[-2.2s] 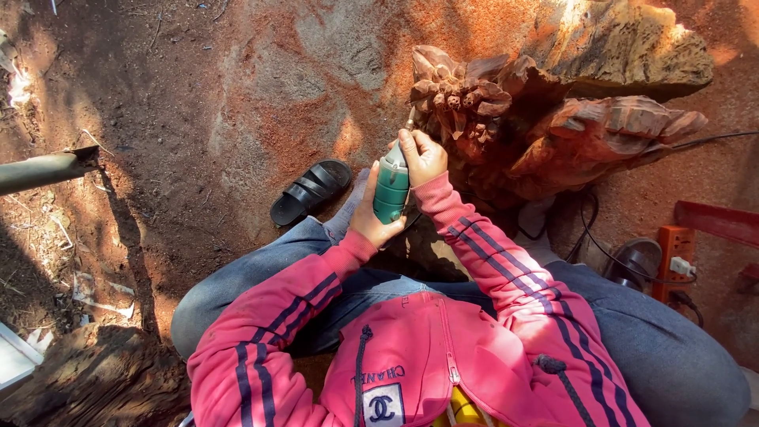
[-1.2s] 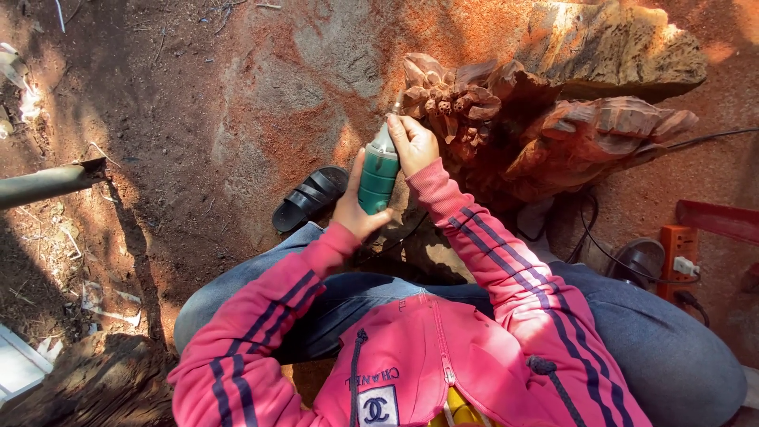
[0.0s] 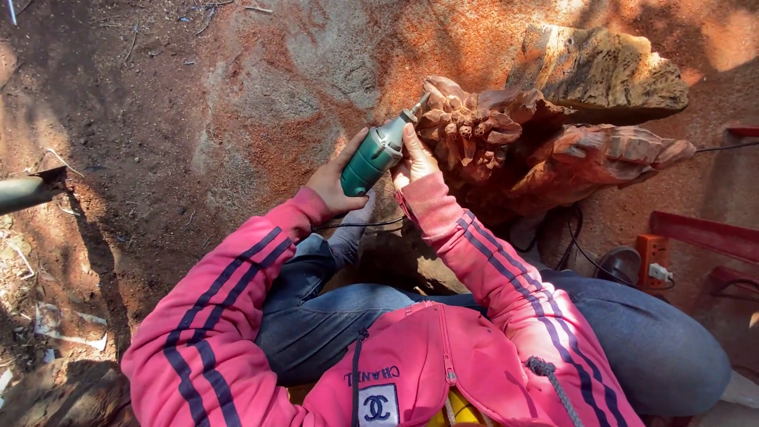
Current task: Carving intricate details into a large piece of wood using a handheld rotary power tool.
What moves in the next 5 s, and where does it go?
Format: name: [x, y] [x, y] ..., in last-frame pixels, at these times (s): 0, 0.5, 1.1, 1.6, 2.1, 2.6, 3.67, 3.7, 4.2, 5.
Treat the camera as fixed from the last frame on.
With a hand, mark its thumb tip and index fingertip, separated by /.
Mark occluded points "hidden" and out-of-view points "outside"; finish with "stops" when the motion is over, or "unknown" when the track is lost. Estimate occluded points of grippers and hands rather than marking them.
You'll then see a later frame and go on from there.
green corded rotary tool: [374, 157] [382, 159] [385, 162] [382, 162] [376, 157] [372, 151] [375, 153] [374, 151] [390, 175] [611, 235]
left hand: [374, 204]/[369, 131] [388, 203]/[371, 133] [381, 206]/[374, 138] [389, 205]/[372, 136] [364, 207]/[369, 128] [363, 202]/[362, 122] [359, 202]/[367, 124] [360, 202]/[366, 123] [396, 235]/[388, 139] [655, 264]/[654, 252]
right hand: [404, 126]/[397, 122] [396, 116]/[395, 129] [412, 128]/[405, 125] [397, 122]/[395, 128] [418, 128]/[402, 125] [411, 119]/[395, 116] [417, 127]/[401, 119] [415, 126]/[400, 119] [435, 135]/[409, 131] [560, 180]/[561, 203]

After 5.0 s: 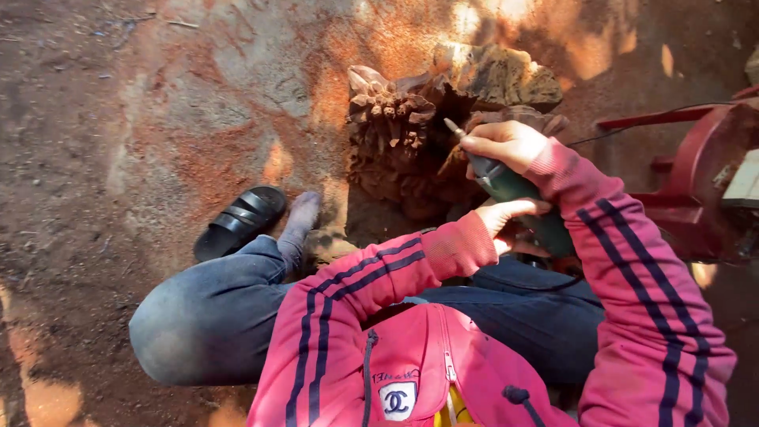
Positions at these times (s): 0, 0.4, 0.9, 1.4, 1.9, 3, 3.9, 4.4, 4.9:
green corded rotary tool: [511, 187] [484, 157] [486, 141] [480, 142] [480, 143] [488, 147] [485, 152] stops
left hand: [546, 208]/[545, 201] [530, 171]/[537, 170] [532, 142]/[554, 130] [523, 141]/[544, 132] [524, 142]/[545, 133] [528, 155]/[551, 146] [519, 162]/[545, 157] stops
right hand: [465, 142]/[469, 164] [434, 129]/[448, 134] [435, 128]/[446, 113] [430, 132]/[444, 117] [430, 131]/[445, 120] [443, 124]/[461, 112] [442, 125]/[463, 118] stops

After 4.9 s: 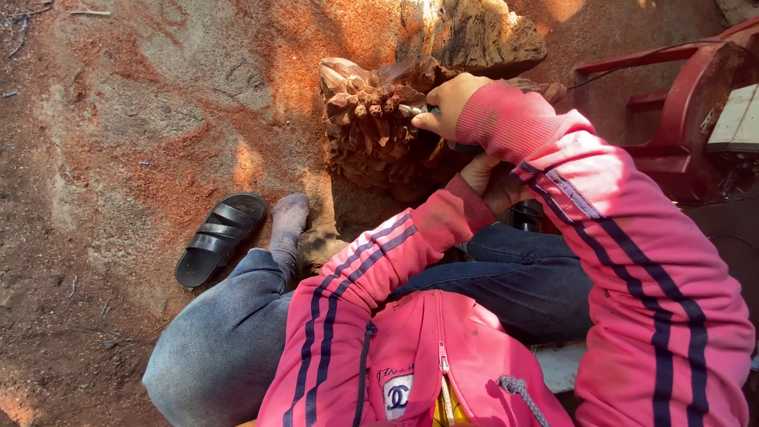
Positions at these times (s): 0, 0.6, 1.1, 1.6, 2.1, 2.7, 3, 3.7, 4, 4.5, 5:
green corded rotary tool: [467, 146] [480, 144] [503, 148] [483, 161] [506, 181] [632, 224] [587, 223] [454, 222] [422, 223] [418, 220] [424, 222]
left hand: [508, 152]/[537, 143] [514, 153]/[544, 141] [547, 162]/[576, 155] [525, 174]/[532, 172] [537, 204]/[538, 192] [517, 260]/[526, 234] [486, 202]/[495, 185] [497, 263]/[503, 265] [458, 249]/[461, 255] [445, 249]/[447, 254] [448, 249]/[451, 255]
right hand: [416, 121]/[436, 105] [429, 118]/[451, 103] [453, 122]/[476, 114] [438, 131]/[458, 132] [470, 134]/[481, 144] [670, 104]/[640, 108] unknown

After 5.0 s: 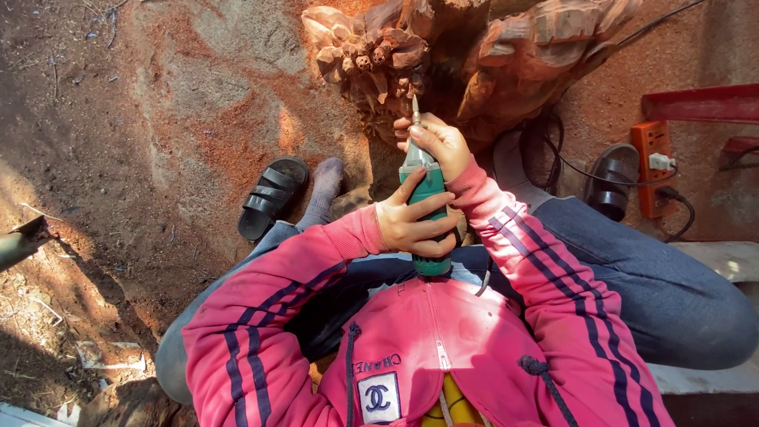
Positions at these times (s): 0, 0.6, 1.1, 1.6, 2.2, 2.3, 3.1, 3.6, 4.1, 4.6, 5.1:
green corded rotary tool: [426, 196] [423, 193] [426, 191] [427, 177] [385, 182] [385, 182] [395, 185] [416, 191] [418, 187] stops
left hand: [442, 229]/[452, 233] [443, 232]/[449, 233] [445, 228]/[453, 229] [442, 222]/[446, 221] [390, 223]/[400, 227] [390, 224]/[400, 228] [406, 225]/[418, 226] [443, 227]/[454, 220] [444, 224]/[453, 218] [443, 227]/[451, 224] [444, 221]/[451, 216]
right hand: [410, 126]/[400, 144] [410, 126]/[400, 145] [412, 122]/[401, 142] [430, 105]/[415, 124] [404, 119]/[385, 126] [404, 120]/[385, 128] [412, 124]/[395, 140] [416, 116]/[398, 137] [415, 111]/[399, 136] [415, 113]/[400, 123] [415, 107]/[401, 118]

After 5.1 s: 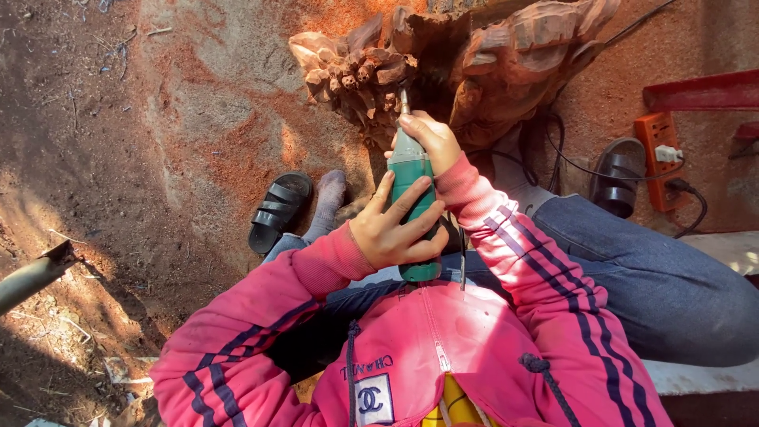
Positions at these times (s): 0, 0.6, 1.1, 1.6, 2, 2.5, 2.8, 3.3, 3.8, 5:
green corded rotary tool: [414, 196] [404, 200] [405, 199] [401, 207] [409, 205] [418, 200] [417, 203] [414, 209] [415, 205] [410, 202]
left hand: [438, 231]/[446, 225] [427, 237]/[436, 228] [426, 241]/[435, 229] [419, 247]/[430, 235] [433, 242]/[439, 233] [435, 229]/[444, 229] [442, 225]/[450, 226] [436, 234]/[444, 234] [434, 235]/[444, 233] [432, 245]/[438, 230]
right hand: [407, 119]/[395, 130] [388, 132]/[388, 142] [394, 128]/[391, 143] [394, 137]/[388, 154] [404, 132]/[398, 134] [406, 122]/[401, 124] [399, 124]/[393, 134] [398, 139]/[392, 152] [405, 133]/[399, 138] [397, 137]/[395, 149]

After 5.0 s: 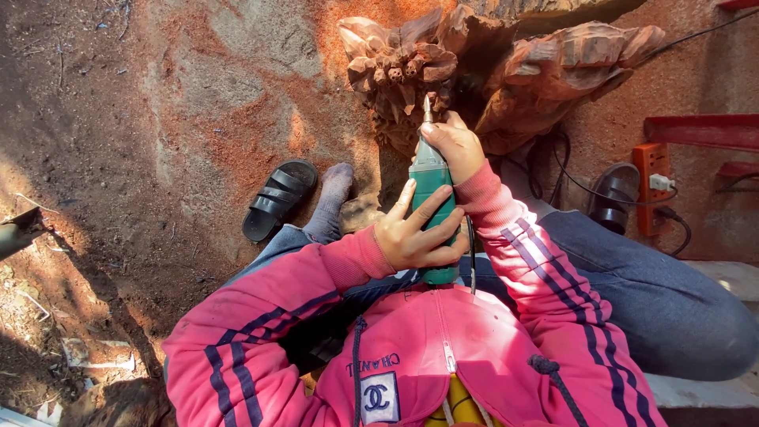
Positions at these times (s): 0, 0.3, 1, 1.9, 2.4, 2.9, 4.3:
green corded rotary tool: [433, 202] [432, 199] [431, 198] [424, 193] [428, 195] [461, 195] [505, 141]
left hand: [459, 247]/[464, 233] [459, 246]/[462, 232] [462, 233]/[465, 231] [452, 241]/[459, 226] [452, 238]/[461, 226] [482, 235]/[493, 232] [557, 156]/[579, 155]
right hand: [422, 136]/[417, 147] [423, 130]/[417, 140] [420, 123]/[414, 130] [420, 118]/[413, 123] [424, 117]/[414, 127] [441, 130]/[429, 148] [448, 96]/[453, 107]

